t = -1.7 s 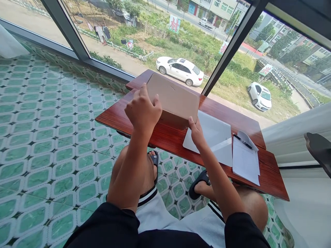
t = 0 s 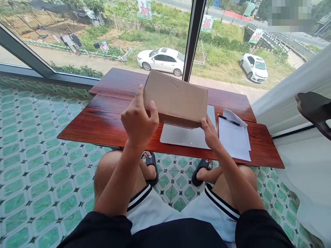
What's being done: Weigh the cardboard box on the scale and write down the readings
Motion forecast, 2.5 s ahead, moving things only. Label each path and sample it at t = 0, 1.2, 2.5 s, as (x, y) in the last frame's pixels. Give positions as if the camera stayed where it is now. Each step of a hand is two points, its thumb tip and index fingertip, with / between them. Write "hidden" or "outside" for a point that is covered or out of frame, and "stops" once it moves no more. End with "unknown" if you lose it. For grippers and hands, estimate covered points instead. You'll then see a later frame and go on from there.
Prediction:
brown cardboard box: (176, 99) (203, 111) (202, 112)
left hand: (153, 103)/(142, 85) (176, 112)/(175, 99) (162, 104)/(169, 100)
right hand: (204, 118)/(199, 108) (230, 120)/(221, 122) (235, 119)/(238, 106)

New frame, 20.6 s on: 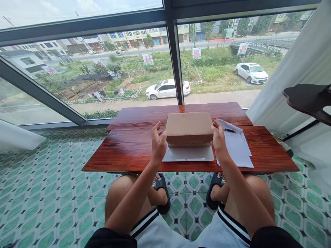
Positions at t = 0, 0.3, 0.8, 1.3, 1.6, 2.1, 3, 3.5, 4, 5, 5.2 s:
brown cardboard box: (189, 128) (188, 128) (189, 128) (185, 127) (178, 126) (156, 123) (132, 126) (135, 128) (137, 130) (137, 132) (135, 132)
left hand: (164, 131)/(159, 122) (167, 131)/(164, 124) (168, 131)/(164, 124) (164, 130)/(162, 122) (156, 129)/(155, 121) (130, 126)/(131, 118) (107, 128)/(106, 122) (113, 129)/(111, 124) (117, 130)/(115, 125) (119, 134)/(116, 128) (116, 133)/(108, 123)
right hand: (212, 126)/(213, 121) (211, 128)/(210, 122) (207, 128)/(208, 121) (200, 128)/(206, 120) (194, 127)/(200, 118) (170, 123)/(178, 114) (146, 128)/(155, 120) (147, 130)/(156, 122) (149, 132)/(158, 124) (144, 135)/(154, 124) (147, 135)/(158, 123)

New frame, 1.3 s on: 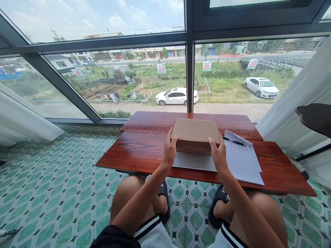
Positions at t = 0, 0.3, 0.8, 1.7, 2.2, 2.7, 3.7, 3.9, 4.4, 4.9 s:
brown cardboard box: (195, 135) (189, 133) (169, 128) (146, 128) (149, 131) (150, 133) (149, 135) stops
left hand: (175, 135)/(174, 128) (169, 134)/(168, 126) (146, 128)/(147, 121) (126, 128)/(125, 123) (130, 130)/(128, 125) (133, 131)/(131, 126) (133, 135)/(131, 129) (132, 134)/(126, 124) (153, 141)/(158, 141) (185, 167)/(181, 172)
right hand: (210, 137)/(216, 129) (204, 135)/(210, 127) (183, 129)/(190, 121) (160, 132)/(167, 125) (160, 134)/(168, 127) (161, 135)/(169, 129) (157, 138)/(166, 128) (159, 138)/(169, 129) (177, 146)/(175, 151) (186, 163)/(191, 168)

